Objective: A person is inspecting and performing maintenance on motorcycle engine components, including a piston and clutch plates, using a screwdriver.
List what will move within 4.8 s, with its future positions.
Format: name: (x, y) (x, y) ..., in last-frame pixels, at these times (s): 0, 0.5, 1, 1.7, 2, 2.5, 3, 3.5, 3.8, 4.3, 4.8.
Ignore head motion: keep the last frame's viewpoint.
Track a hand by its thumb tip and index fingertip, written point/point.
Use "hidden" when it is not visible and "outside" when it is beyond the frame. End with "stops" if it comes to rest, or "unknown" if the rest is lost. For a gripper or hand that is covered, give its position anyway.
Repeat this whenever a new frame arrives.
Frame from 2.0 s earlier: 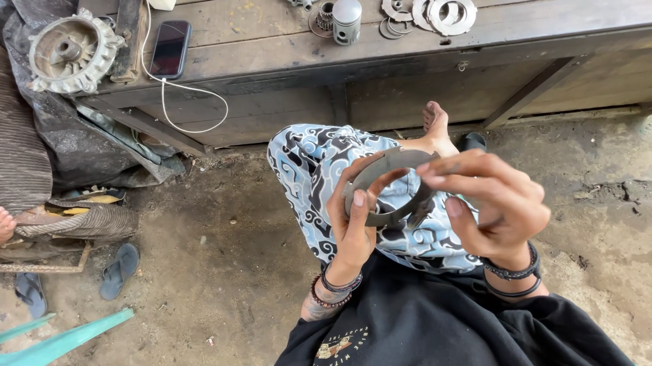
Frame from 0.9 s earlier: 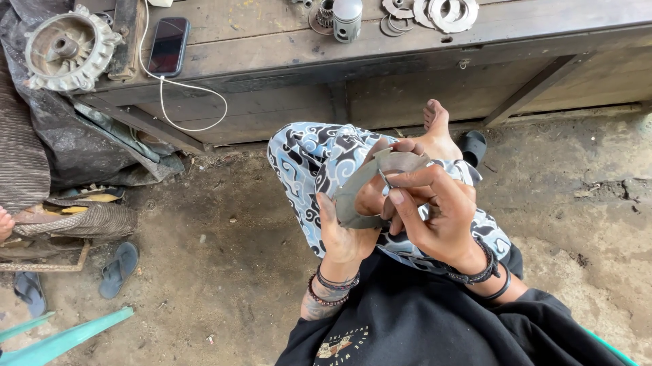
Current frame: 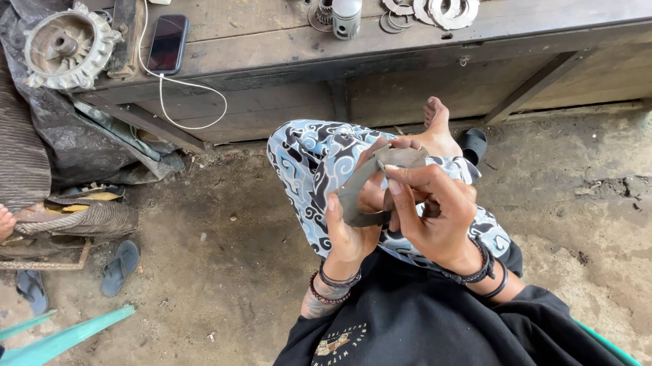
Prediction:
left hand: (322, 195)/(389, 170) (327, 194)/(389, 164) (326, 192)/(387, 147) (330, 198)/(394, 159) (337, 206)/(399, 187) (334, 202)/(393, 162) (316, 177)/(377, 128) (336, 203)/(370, 131) (326, 208)/(368, 142) (336, 214)/(373, 150) (344, 222)/(377, 152)
right hand: (396, 178)/(387, 172) (397, 185)/(389, 181) (398, 179)/(389, 175) (405, 179)/(397, 174) (404, 182)/(396, 178) (403, 183)/(395, 177) (436, 202)/(441, 182) (401, 187)/(398, 173) (392, 181)/(389, 172) (391, 187)/(388, 183) (389, 189)/(385, 188)

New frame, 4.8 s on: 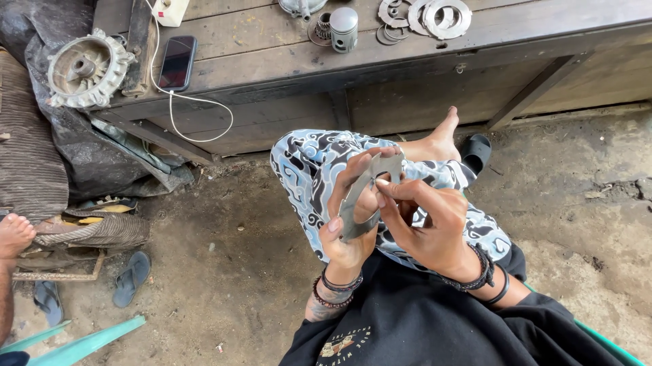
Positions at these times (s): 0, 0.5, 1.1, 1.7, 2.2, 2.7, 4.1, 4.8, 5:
left hand: (339, 223)/(370, 156) (341, 222)/(373, 156) (340, 222)/(373, 157) (339, 222)/(373, 155) (343, 226)/(377, 158) (345, 227)/(379, 161) (346, 232)/(382, 167) (328, 220)/(369, 150) (311, 194)/(360, 131)
right hand: (381, 191)/(377, 189) (383, 186)/(381, 187) (384, 187)/(381, 188) (384, 187)/(380, 189) (385, 189)/(383, 190) (387, 188)/(385, 188) (393, 183)/(388, 183) (393, 205)/(387, 201) (427, 210)/(437, 198)

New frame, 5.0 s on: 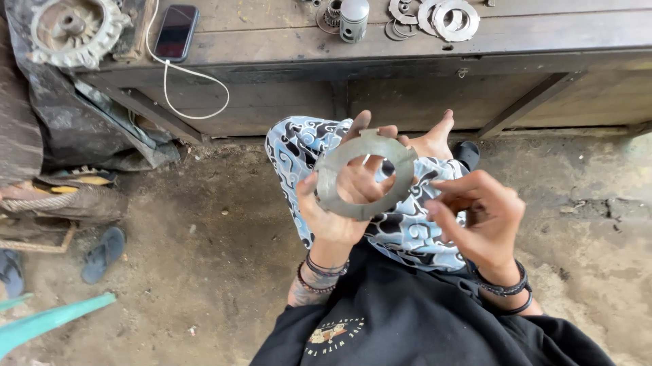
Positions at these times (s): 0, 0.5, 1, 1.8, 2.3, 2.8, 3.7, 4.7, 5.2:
steel clutch plate ring: (366, 175) (404, 170) (405, 187) (402, 186) (410, 200) (411, 211) stops
screwdriver with blue and amber handle: hidden (486, 245) (421, 207) (478, 264) (445, 253) (440, 278) (451, 284) stops
left hand: (313, 173)/(367, 116) (348, 170)/(429, 115) (356, 199)/(440, 145) (347, 184)/(414, 132) (362, 217)/(437, 158) (367, 232)/(434, 177) (377, 241)/(441, 180) (380, 235)/(444, 178) (381, 232)/(445, 180)
right hand: (425, 200)/(435, 189) (485, 190)/(486, 186) (419, 181)/(424, 183) (482, 214)/(491, 219) (438, 202)/(442, 200) (421, 216)/(425, 213) (431, 216)/(439, 219) (430, 213)/(438, 220) (428, 210)/(434, 212)

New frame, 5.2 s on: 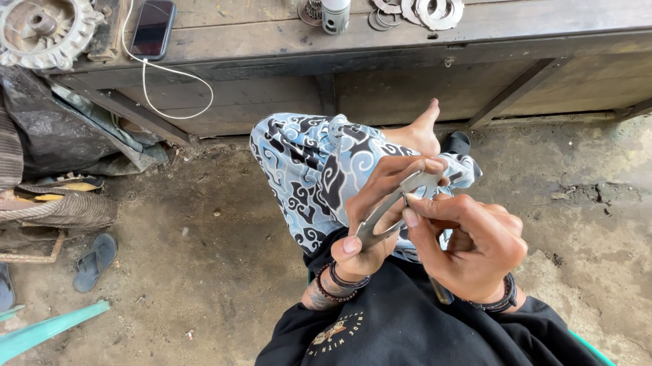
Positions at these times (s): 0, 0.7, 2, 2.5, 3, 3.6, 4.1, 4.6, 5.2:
steel clutch plate ring: (396, 208) (397, 209) (395, 202) (392, 197) (391, 196) (381, 193) stops
screwdriver with blue and amber handle: (435, 280) (431, 276) (421, 260) (440, 237) (504, 219) (507, 216) (512, 221) (510, 204) (512, 204)
left hand: (361, 232)/(425, 176) (361, 234)/(423, 182) (345, 218)/(415, 156) (335, 212)/(391, 150) (335, 213)/(379, 163) (336, 214)/(383, 148) (332, 218)/(394, 150) (330, 213)/(385, 145) (335, 211)/(391, 143)
right hand: (411, 207)/(417, 209) (408, 205)/(412, 206) (406, 200)/(411, 196) (441, 190)/(434, 199) (461, 209)/(434, 199) (435, 198)/(408, 181) (434, 195)/(405, 178) (423, 181)/(399, 172) (427, 176)/(404, 169)

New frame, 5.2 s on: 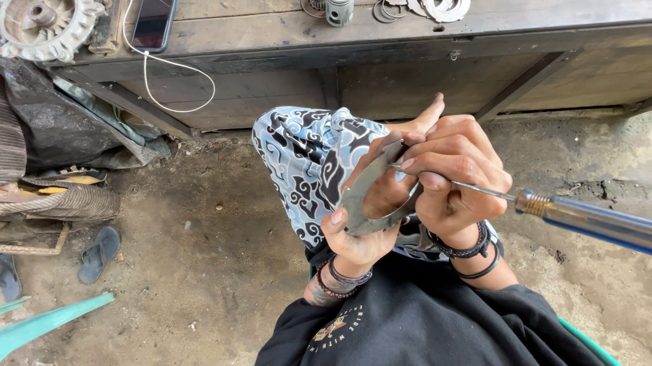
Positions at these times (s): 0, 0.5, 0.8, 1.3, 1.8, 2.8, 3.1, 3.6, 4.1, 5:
screwdriver with blue and amber handle: (524, 201) (522, 199) (523, 199) (519, 198) (524, 192) (509, 183) (508, 184) (509, 177) (502, 173) (506, 179)
right hand: (435, 171)/(411, 164) (433, 177)/(408, 166) (432, 175)/(407, 165) (430, 176)/(408, 166) (433, 173)/(410, 166) (432, 168)/(411, 161) (431, 167)/(411, 160) (433, 165)/(415, 157) (425, 161)/(410, 148) (426, 167)/(407, 159)

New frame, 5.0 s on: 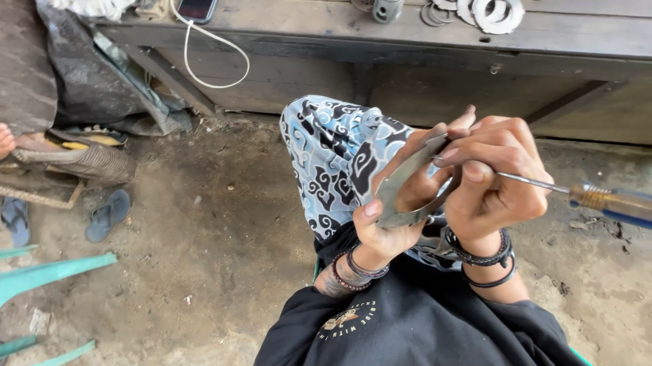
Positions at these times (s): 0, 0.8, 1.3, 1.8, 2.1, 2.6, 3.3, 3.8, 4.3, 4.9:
steel clutch plate ring: (419, 181) (425, 184) (423, 185) (414, 187) (411, 186) (417, 189) (415, 191) (415, 193) (412, 194) (421, 194)
screwdriver with blue and amber handle: (560, 189) (543, 225) (554, 224) (558, 220) (557, 219) (553, 229) (548, 232) (553, 228) (493, 238) (497, 246)
left hand: (377, 200)/(444, 133) (374, 195)/(425, 132) (377, 197)/(429, 135) (370, 194)/(420, 136) (363, 195)/(413, 136) (365, 202)/(420, 146) (359, 207)/(415, 148) (359, 209)/(413, 152) (364, 213)/(417, 134) (366, 214)/(424, 138)
right hand: (479, 166)/(451, 157) (481, 189)/(450, 164) (482, 178)/(453, 158) (480, 178)/(450, 163) (475, 177)/(446, 165) (482, 195)/(448, 177) (477, 203)/(442, 181) (484, 200)/(453, 181) (448, 193)/(454, 193) (447, 190)/(453, 191)

